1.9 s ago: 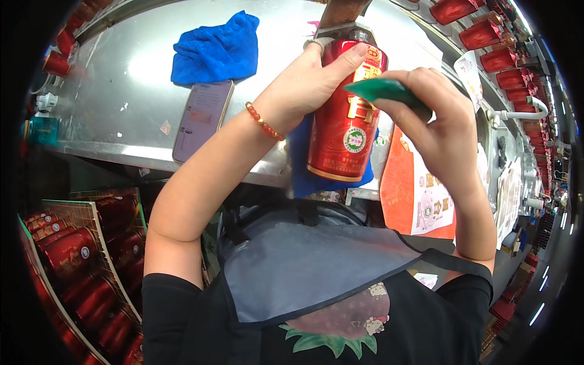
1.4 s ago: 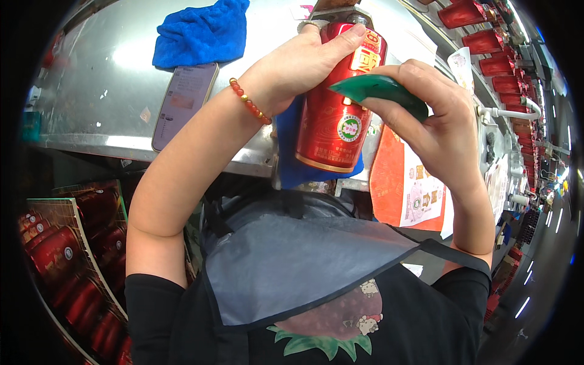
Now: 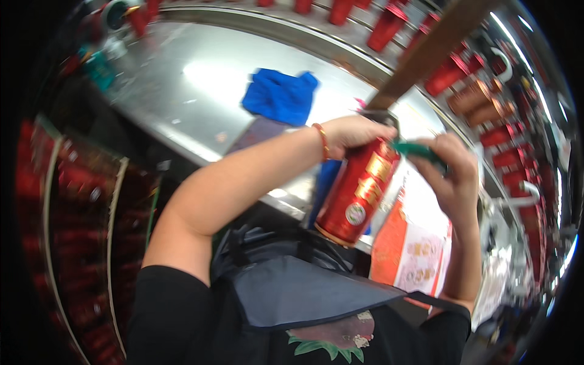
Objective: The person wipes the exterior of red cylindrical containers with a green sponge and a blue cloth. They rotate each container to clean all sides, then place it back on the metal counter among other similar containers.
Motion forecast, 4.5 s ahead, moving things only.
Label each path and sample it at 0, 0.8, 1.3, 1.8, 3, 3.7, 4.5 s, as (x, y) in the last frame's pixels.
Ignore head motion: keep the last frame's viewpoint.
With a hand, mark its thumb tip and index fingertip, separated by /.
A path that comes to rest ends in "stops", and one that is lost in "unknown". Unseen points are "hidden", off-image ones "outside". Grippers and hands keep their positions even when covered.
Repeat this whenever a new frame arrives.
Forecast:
red bottle: hidden hidden (463, 83) (427, 74) (352, 180) (346, 173) (352, 173)
green scraper: (418, 151) (461, 136) (500, 132) (433, 64) (399, 204) (449, 169) (448, 165)
right hand: (420, 160)/(419, 143) (459, 145)/(469, 134) (508, 134)/(512, 112) (433, 45)/(441, 51) (383, 165)/(379, 148) (449, 152)/(447, 164) (456, 149)/(460, 154)

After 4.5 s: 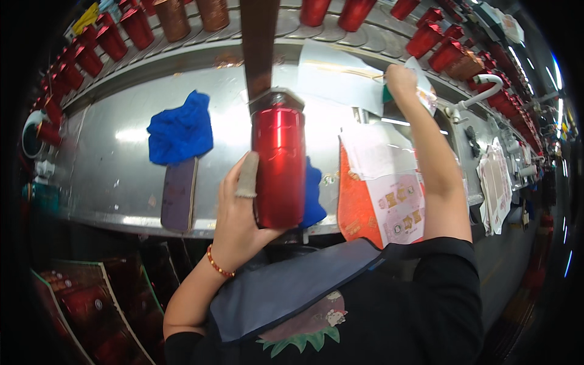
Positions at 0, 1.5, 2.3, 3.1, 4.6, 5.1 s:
green scraper: (387, 93) (342, 247) (344, 241) (348, 237) (366, 238) (359, 239)
thin gold decal strip: (347, 72) (289, 216) (281, 215) (269, 222) (300, 217) (301, 216)
left hand: (292, 222)/(256, 156) (274, 217)/(266, 208) (256, 209)/(251, 199) (272, 233)/(268, 214) (282, 230)/(279, 216) (290, 217)/(287, 193)
right hand: (387, 74)/(393, 76) (307, 216)/(314, 215) (310, 211)/(323, 214) (317, 211)/(331, 215) (337, 209)/(345, 211) (332, 209)/(339, 213)

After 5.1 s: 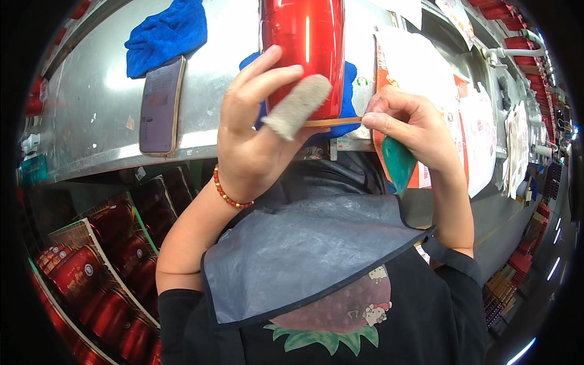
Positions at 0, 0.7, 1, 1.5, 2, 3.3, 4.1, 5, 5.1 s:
red bottle: (303, 50) (301, 45) (303, 54) (302, 53) (302, 52) (289, 44) (293, 41) (289, 44) (285, 44)
green scraper: (398, 163) (389, 164) (385, 165) (383, 165) (380, 167) (340, 42) (458, 76) (451, 92) (476, 105)
thin gold decal strip: (328, 122) (304, 124) (308, 125) (302, 124) (308, 122) (287, 125) (286, 127) (300, 122) (300, 122)
translucent white cover sheet: (412, 62) (412, 62) (412, 62) (412, 62) (412, 62) (412, 62) (412, 62) (418, 59) (444, 56)
left hand: (312, 125)/(314, 85) (310, 131)/(324, 117) (303, 125)/(295, 90) (311, 143)/(314, 130) (315, 125)/(305, 74) (283, 136)/(308, 126) (288, 129)/(313, 123) (281, 127)/(291, 104) (270, 124)/(283, 103)
right hand: (366, 120)/(374, 127) (351, 121)/(359, 125) (345, 121)/(354, 126) (344, 122)/(350, 127) (340, 124)/(347, 129) (274, 1)/outside (446, 45)/(444, 46) (460, 61)/(459, 58) (489, 71)/(491, 65)

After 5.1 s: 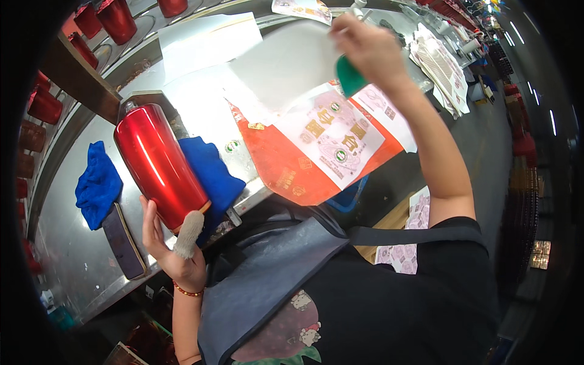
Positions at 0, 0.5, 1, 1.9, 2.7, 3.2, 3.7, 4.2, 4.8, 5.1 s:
red bottle: (160, 164) (160, 159) (156, 163) (161, 158) (170, 157) stops
green scraper: (350, 77) (450, 183) (425, 107) (427, 70) (343, 153) (341, 149) (283, 239) (215, 148) (250, 188) (248, 180)
thin gold decal strip: (203, 211) (184, 220) hidden hidden (209, 215) (202, 219) stops
translucent white cover sheet: (285, 66) (418, 198) hidden hidden hidden hidden hidden hidden hidden hidden
pink decal sheet with gold print: hidden hidden (383, 86) hidden (250, 131) (259, 130) (206, 228) (213, 152) (222, 147) (221, 145)
left hand: (187, 223)/(180, 208) (194, 210)/(199, 192) (181, 214)/(191, 202) (206, 215)/(215, 204) (219, 212)/(217, 197) (211, 213)/(214, 194) (214, 208)/(139, 169) (180, 180)/(138, 154) (179, 185)/(143, 144) (155, 179)/(141, 146)
right hand: (339, 36)/(338, 29) (439, 173)/(439, 169) (414, 93)/(423, 108) (414, 45)/(409, 41) (308, 110)/(261, 112) (304, 117)/(266, 118) (238, 194)/(202, 210) (171, 137)/(159, 135) (200, 185)/(186, 112) (195, 182)/(188, 116)

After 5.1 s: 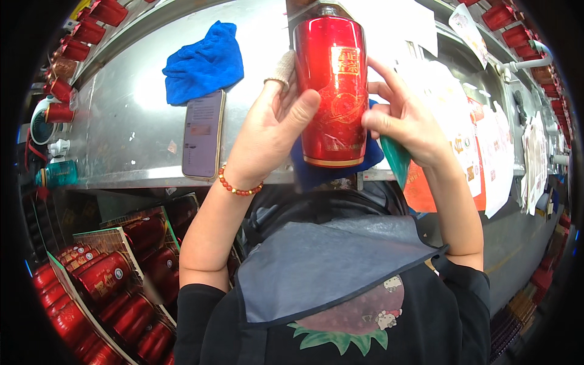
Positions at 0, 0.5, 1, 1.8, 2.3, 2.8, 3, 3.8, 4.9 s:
green scraper: (396, 157) (393, 156) (396, 144) (382, 152) (385, 163) (386, 162) (385, 161) (393, 155) (399, 79)
left hand: (328, 98)/(301, 55) (335, 114)/(300, 61) (319, 90)/(298, 58) (335, 50)/(310, 44) (319, 100)/(306, 74) (344, 48)/(316, 36) (342, 47)/(315, 35) (320, 107)/(307, 71) (322, 116)/(306, 76)
right hand: (354, 127)/(361, 62) (355, 120)/(356, 64) (361, 106)/(353, 75) (348, 110)/(343, 74) (348, 126)/(348, 76) (352, 120)/(350, 80) (350, 121)/(349, 80) (358, 115)/(354, 85) (400, 69)/(386, 54)

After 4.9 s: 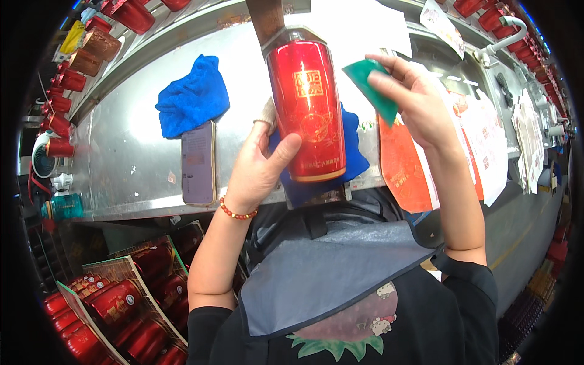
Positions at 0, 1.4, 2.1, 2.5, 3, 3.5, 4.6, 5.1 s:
green scraper: (372, 88) (349, 197) (341, 163) (348, 148) (344, 61) (344, 150) (347, 175) (370, 158)
pink decal sheet with gold print: hidden (394, 183) (397, 157) (400, 134) hidden hidden hidden hidden
left hand: (301, 136)/(286, 99) (325, 178)/(273, 94) (331, 170)/(276, 88) (335, 162)/(285, 98) (338, 170)/(281, 95) (335, 169)/(278, 95) (337, 170)/(275, 87) (341, 169)/(279, 87)
right hand: (370, 77)/(358, 66) (371, 190)/(345, 184) (368, 181)/(333, 163) (360, 179)/(318, 160) (349, 87)/(339, 72) (352, 137)/(332, 127) (370, 160)/(349, 148) (376, 170)/(356, 159)

